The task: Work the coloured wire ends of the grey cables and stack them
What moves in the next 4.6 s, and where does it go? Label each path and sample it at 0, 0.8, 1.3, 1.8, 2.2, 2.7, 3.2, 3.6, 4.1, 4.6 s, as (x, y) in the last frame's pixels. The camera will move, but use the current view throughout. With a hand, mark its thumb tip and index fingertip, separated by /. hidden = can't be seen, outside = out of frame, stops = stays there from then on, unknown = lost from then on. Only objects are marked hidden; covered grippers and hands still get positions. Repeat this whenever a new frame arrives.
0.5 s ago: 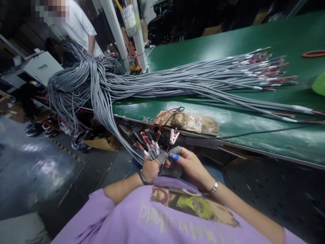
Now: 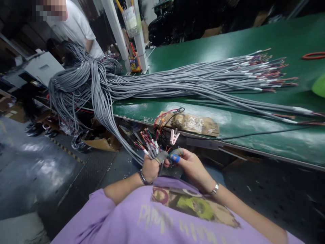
bunch of grey cables with coloured wire ends: (154, 152) (156, 144) (156, 146) (155, 149) (156, 147) (159, 146) (158, 145) (154, 151) (153, 150) (155, 153)
left hand: (168, 150)/(166, 161) (173, 145)/(170, 153) (173, 147)/(169, 158) (170, 146)/(169, 158) (172, 145)/(170, 156) (176, 146)/(170, 155) (176, 145)/(170, 151) (171, 150)/(168, 160) (169, 146)/(168, 156) (172, 153)/(168, 162)
right hand: (170, 156)/(172, 159) (177, 130)/(167, 141) (181, 131)/(170, 139) (177, 134)/(172, 140) (176, 131)/(167, 139) (176, 131)/(166, 140) (176, 130)/(163, 136) (180, 132)/(171, 138) (180, 142)/(169, 149) (166, 149)/(168, 152)

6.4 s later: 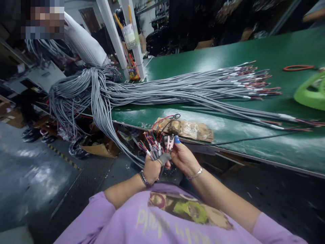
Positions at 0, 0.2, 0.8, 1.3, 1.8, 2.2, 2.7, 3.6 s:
left hand: (173, 152)/(167, 161) (172, 152)/(167, 161) (168, 157)/(167, 168) (170, 157)/(166, 167) (167, 148)/(166, 159) (171, 149)/(166, 158) (174, 152)/(165, 158) (168, 158)/(165, 162)
right hand: (174, 136)/(165, 141) (175, 136)/(164, 142) (172, 153)/(171, 160) (167, 154)/(171, 159) unknown

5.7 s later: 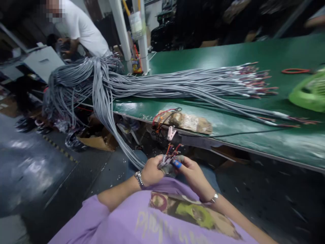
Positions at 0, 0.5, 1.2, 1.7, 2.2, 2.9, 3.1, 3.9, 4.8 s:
bunch of grey cables with coloured wire ends: (166, 161) (163, 157) (155, 153) (148, 150) (152, 151) (151, 152) (150, 151) (155, 142) (158, 139)
left hand: (175, 170)/(170, 165) (175, 167)/(169, 167) (170, 156)/(165, 161) (162, 149)/(160, 159) (167, 154)/(162, 162) (166, 152)/(163, 161) (165, 151)/(163, 160) (171, 147)/(164, 152) (175, 144)/(169, 149)
right hand: (171, 161)/(172, 165) (162, 158)/(167, 159) (164, 154)/(168, 156) (164, 153)/(169, 158) (163, 151)/(163, 147) (162, 150)/(165, 148) (162, 149)/(165, 147) (176, 131)/(169, 138) (173, 127)/(165, 135)

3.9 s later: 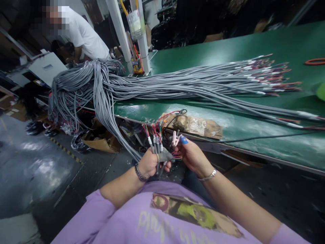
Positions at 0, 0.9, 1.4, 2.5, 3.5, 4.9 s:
right hand: (180, 137)/(174, 143) (178, 131)/(169, 139) (183, 132)/(170, 137) (178, 133)/(168, 141) (181, 132)/(172, 137) (182, 148)/(172, 152)

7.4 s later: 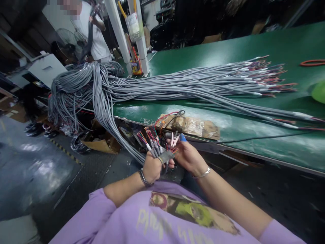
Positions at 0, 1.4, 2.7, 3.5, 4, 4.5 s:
bunch of grey cables with coloured wire ends: (156, 149) (158, 156) (156, 156) (152, 152) (155, 148) (160, 147)
left hand: (174, 149)/(170, 159) (174, 160)/(172, 165) (173, 159)/(169, 165) (169, 153)/(166, 161) (174, 151)/(169, 158) (179, 152)/(173, 158)
right hand: (176, 134)/(166, 142) (170, 158)/(168, 158) (167, 155)/(171, 158) (171, 159)/(173, 162) (175, 137)/(170, 145) unknown

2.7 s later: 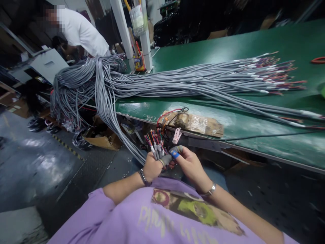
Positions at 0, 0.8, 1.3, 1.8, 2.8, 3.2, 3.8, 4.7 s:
bunch of grey cables with coloured wire ends: (158, 152) (154, 148) (157, 144) (162, 144) (160, 143) (160, 144) (161, 144) (157, 148)
left hand: (175, 155)/(171, 161) (171, 149)/(168, 157) (177, 148)/(171, 154) (181, 148)/(175, 154) (179, 145)/(173, 153) (179, 147)/(173, 154) (181, 147)/(175, 152) (176, 149)/(170, 158)
right hand: (169, 151)/(173, 155) (173, 155)/(175, 158) (177, 134)/(172, 142) unknown

